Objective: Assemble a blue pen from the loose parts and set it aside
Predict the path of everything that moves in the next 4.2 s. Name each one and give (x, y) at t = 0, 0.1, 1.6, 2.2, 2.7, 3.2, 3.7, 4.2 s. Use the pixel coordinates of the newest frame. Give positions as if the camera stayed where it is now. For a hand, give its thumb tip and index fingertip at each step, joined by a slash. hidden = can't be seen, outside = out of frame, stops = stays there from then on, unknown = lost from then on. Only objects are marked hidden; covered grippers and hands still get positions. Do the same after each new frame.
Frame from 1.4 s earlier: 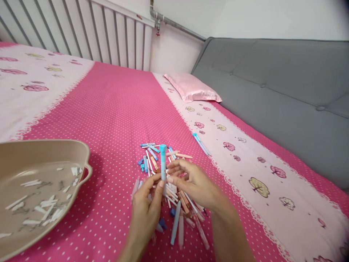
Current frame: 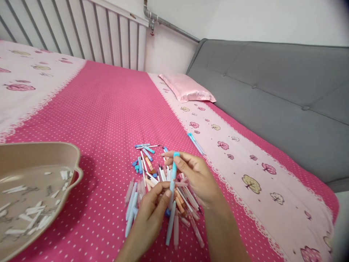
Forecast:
light blue pen with bright blue cap: (173, 175) (173, 175) (185, 145) (203, 141) (199, 142) stops
left hand: (173, 189)/(183, 188) (173, 189)/(182, 188) (156, 179)/(154, 172) (154, 179)/(151, 173) (153, 178)/(151, 174) (151, 179)/(150, 175) (151, 179)/(150, 176) (148, 179)/(147, 174)
right hand: (174, 157)/(165, 154) (174, 157)/(164, 155) (187, 158)/(187, 157) (207, 145)/(210, 145) (204, 144)/(207, 143) (202, 145)/(205, 143) (202, 145)/(205, 143) (212, 147)/(214, 144)

